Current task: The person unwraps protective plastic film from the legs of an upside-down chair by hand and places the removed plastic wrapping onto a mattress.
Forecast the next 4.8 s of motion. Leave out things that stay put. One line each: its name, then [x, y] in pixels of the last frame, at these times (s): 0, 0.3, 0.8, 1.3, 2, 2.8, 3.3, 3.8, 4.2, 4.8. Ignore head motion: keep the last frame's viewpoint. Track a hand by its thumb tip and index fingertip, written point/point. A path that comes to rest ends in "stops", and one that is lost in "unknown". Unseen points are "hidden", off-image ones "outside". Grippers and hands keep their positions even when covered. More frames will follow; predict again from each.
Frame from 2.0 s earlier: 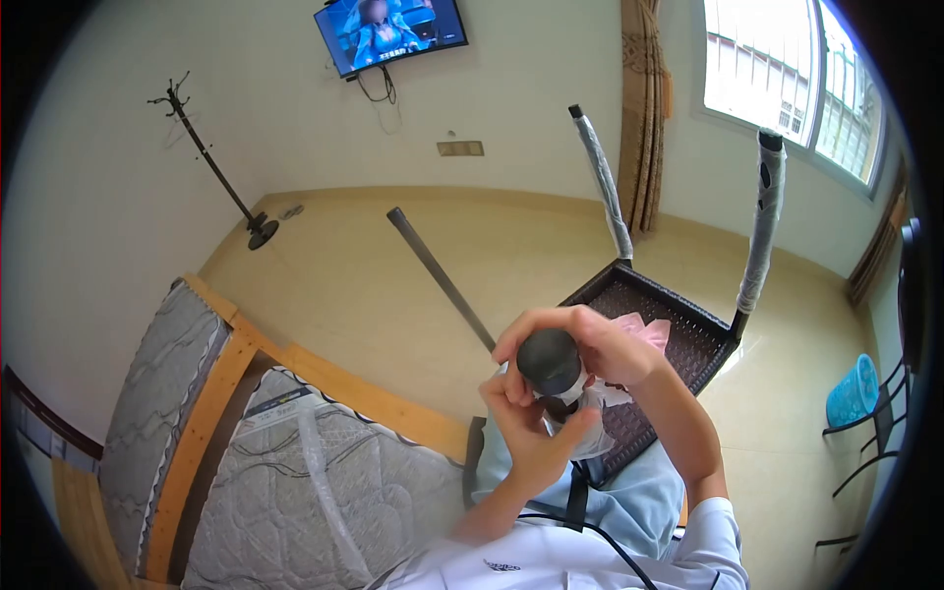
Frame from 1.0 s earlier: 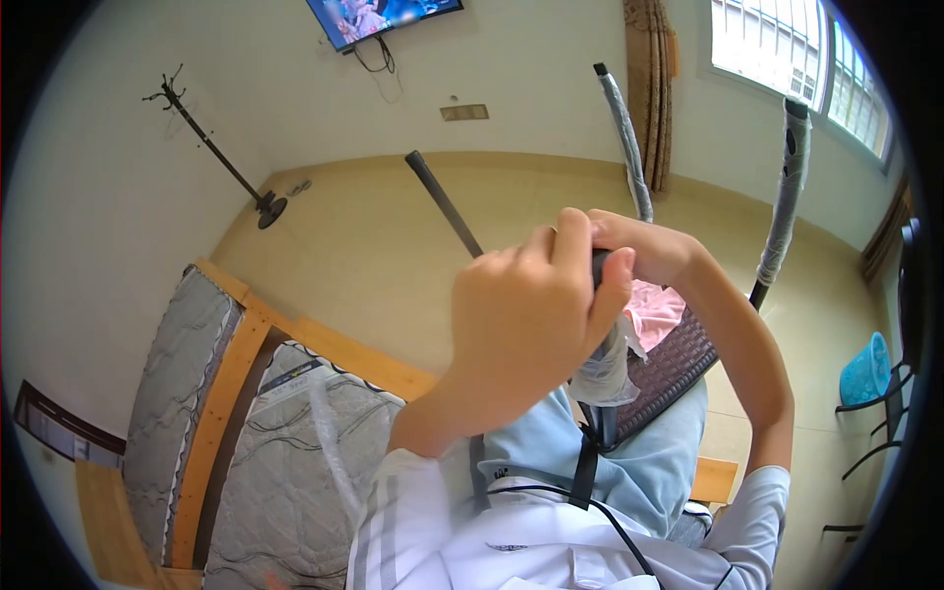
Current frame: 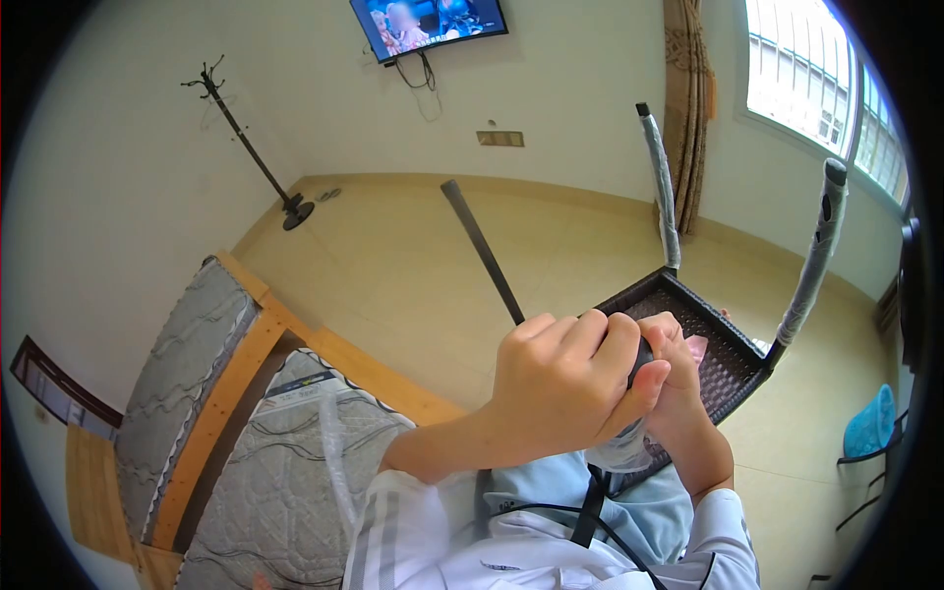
dark wicker chair: [686, 361] [688, 360] [695, 373] [726, 380] [712, 388] [701, 410] [678, 388] [592, 412] [583, 407] [663, 405]
clear plastic film: [622, 447] [625, 446] [634, 434] [634, 401] [655, 428] [679, 350] [657, 317] [375, 471] [307, 493] [367, 467]
left hand: [659, 361]/[614, 346] [656, 361]/[615, 341] [648, 351]/[615, 333] [668, 360]/[680, 337] [683, 365]/[689, 306] [699, 355]/[690, 300] [636, 247]/[642, 259] [120, 253]/[129, 242] [297, 514]/[307, 517] [559, 424]/[525, 337]
right hand: [653, 331]/[644, 376] [651, 332]/[653, 377] [622, 407]/[669, 404] [627, 416]/[659, 439] [777, 421]/[757, 424] [805, 65]/[796, 127] [639, 417]/[619, 412] [662, 397]/[621, 428] [665, 394]/[622, 426] [641, 404]/[606, 430]

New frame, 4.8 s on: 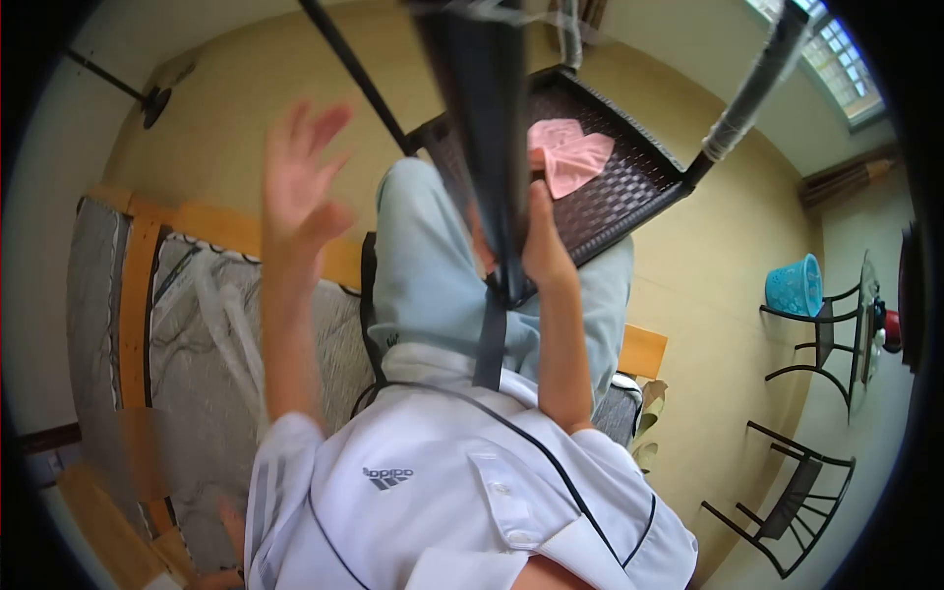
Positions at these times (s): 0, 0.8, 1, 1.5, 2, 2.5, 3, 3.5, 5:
dark wicker chair: [558, 184] [566, 159] [567, 152] [610, 169] [536, 147] [511, 150] [509, 137] [477, 131] [449, 186]
clear plastic film: [755, 88] [755, 71] [754, 70] [775, 115] [744, 112] [729, 118] [761, 150] [777, 248] [809, 256]
left hand: [355, 205]/[312, 98] [415, 153]/[422, 71] [289, 163]/[405, 82] [316, 114]/[435, 63] [244, 62]/[325, 44] [230, 87]/[311, 78] [224, 94]/[298, 97] [132, 153]/[259, 108] unknown
right hand: [522, 183]/[477, 224] outside/[805, 17] outside/[761, 5] [774, 57]/[774, 62] [754, 46]/[758, 60] [747, 40]/[754, 53] [783, 87]/[790, 93] [830, 206]/[833, 210] [869, 163]/[861, 172]

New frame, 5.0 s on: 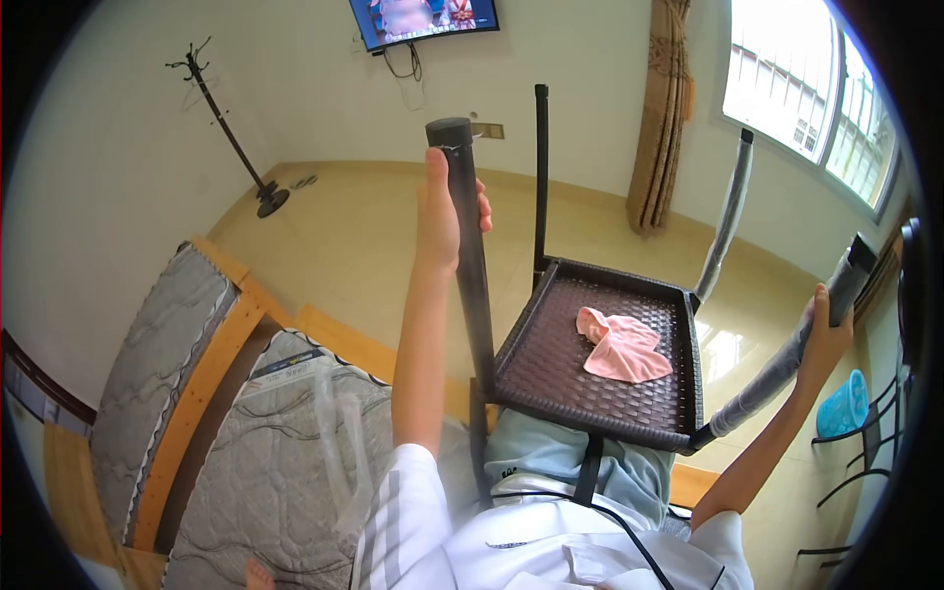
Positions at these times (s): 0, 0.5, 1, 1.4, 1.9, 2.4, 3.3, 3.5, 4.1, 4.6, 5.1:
dark wicker chair: [602, 354] [611, 323] [623, 327] [637, 313] [652, 301] [727, 287] [697, 313] [627, 334] [614, 343] [618, 346] [599, 361]
clear plastic film: [782, 366] [773, 327] [775, 323] [774, 322] [762, 358] [821, 311] [780, 338] [759, 344] [760, 332] [755, 330] [740, 362]
left hand: [423, 152]/[474, 191] [489, 117]/[514, 158] [484, 127]/[463, 138] [844, 204]/[834, 209] [852, 260]/[838, 245] [839, 304]/[828, 280] [827, 269]/[811, 248] [817, 252]/[799, 230] [811, 240]/[799, 238] [779, 205]/[787, 226] [773, 228]/[776, 238]
right hand: [823, 286]/[825, 293] [802, 252]/[805, 262] [796, 270]/[797, 252] [792, 269]/[813, 265] [788, 298]/[812, 295] [776, 328]/[808, 318] [811, 243]/[827, 240] [806, 231]/[812, 230] [816, 201]/[817, 226] [787, 208]/[803, 231] [792, 229]/[788, 241]

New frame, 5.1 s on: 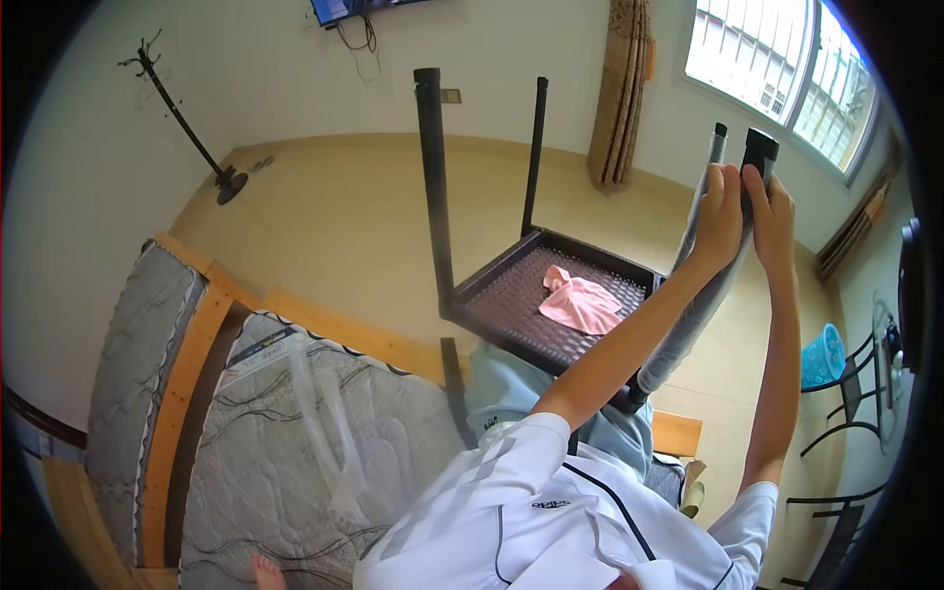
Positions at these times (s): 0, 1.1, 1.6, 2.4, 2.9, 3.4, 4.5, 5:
dark wicker chair: [558, 307] [557, 297] [563, 292] [572, 289] [583, 290] [585, 295] [600, 263] [632, 231]
clear plastic film: [704, 302] [713, 278] [716, 270] [723, 261] [726, 256] [724, 265] [733, 242] [729, 245]
left hand: [728, 169]/[733, 182] [742, 170]/[743, 187] [749, 157]/[755, 163] [771, 142]/[768, 111] [772, 153]/[776, 143] [769, 163]/[765, 158] [784, 132]/[767, 143] [784, 143]/[770, 148]
right hand: [748, 170]/[746, 184] [768, 179]/[773, 187] [770, 173]/[779, 190] [776, 174]/[786, 191] [779, 161]/[786, 173] [783, 158]/[788, 172] [772, 164]/[783, 176] [782, 184]/[783, 175]

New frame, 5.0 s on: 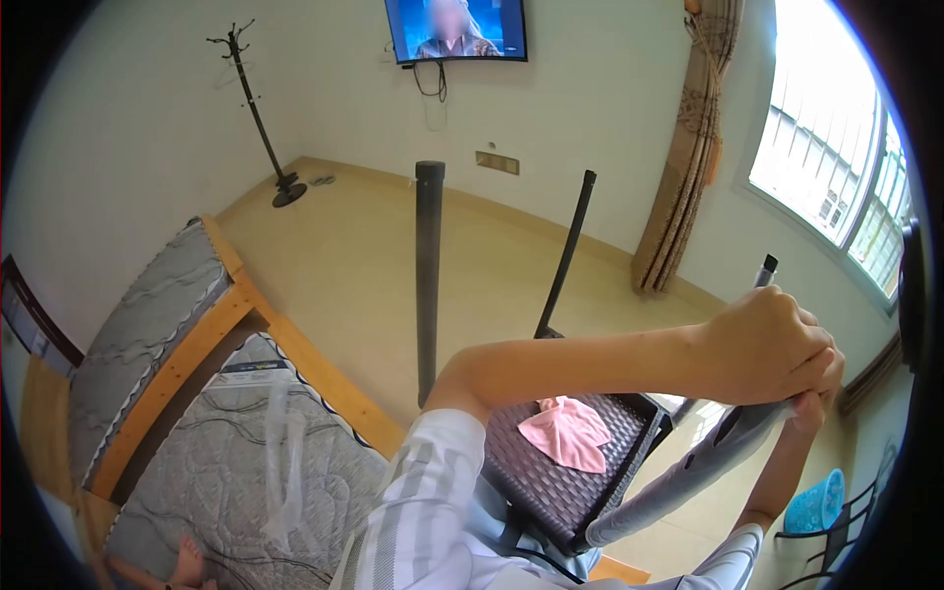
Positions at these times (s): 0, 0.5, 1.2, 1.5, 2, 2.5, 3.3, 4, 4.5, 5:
dark wicker chair: [558, 440] [590, 423] [573, 455] [566, 447] [559, 448] [549, 416] [525, 439] [527, 439] [533, 451] [519, 449]
clear plastic film: [696, 465] [731, 400] [818, 534] [747, 532] [690, 485] [637, 474] [585, 529] [653, 516] [744, 475] [368, 487]
left hand: [820, 364]/[799, 364] [793, 287]/[784, 303] [816, 368]/[817, 343] [809, 373]/[808, 358] [808, 379]/[808, 368] [794, 369]/[788, 330] [786, 397]/[786, 360] [648, 428]/[644, 413] [763, 128]/[776, 158] [136, 132]/[148, 137]
right hand: [799, 403]/[808, 384] [766, 439]/[755, 446] [797, 352]/[766, 323] [795, 370]/[773, 351] [681, 455]/[667, 447] [655, 420]/[634, 430] [623, 521]/[637, 467] [692, 441]/[739, 408] [774, 335]/[787, 298] [712, 437]/[706, 401]

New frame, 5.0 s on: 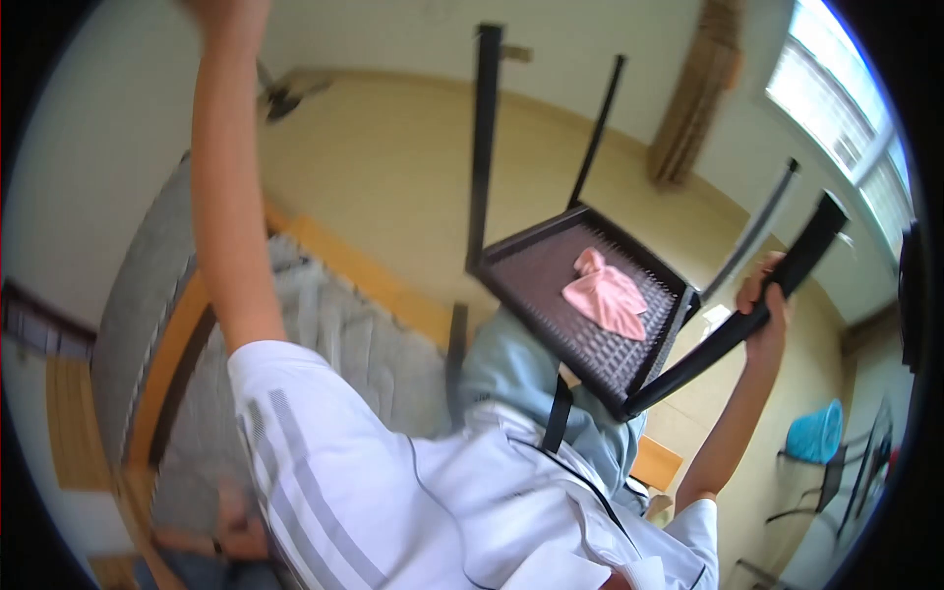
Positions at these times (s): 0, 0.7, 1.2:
dark wicker chair: [587, 307] [618, 292] [641, 299]
clear plastic film: [468, 346] [384, 368] [529, 371]
left hand: outside [383, 424]/[344, 425] [691, 334]/[687, 281]
right hand: [777, 286]/[765, 257] [848, 216]/[829, 232] [825, 296]/[812, 309]

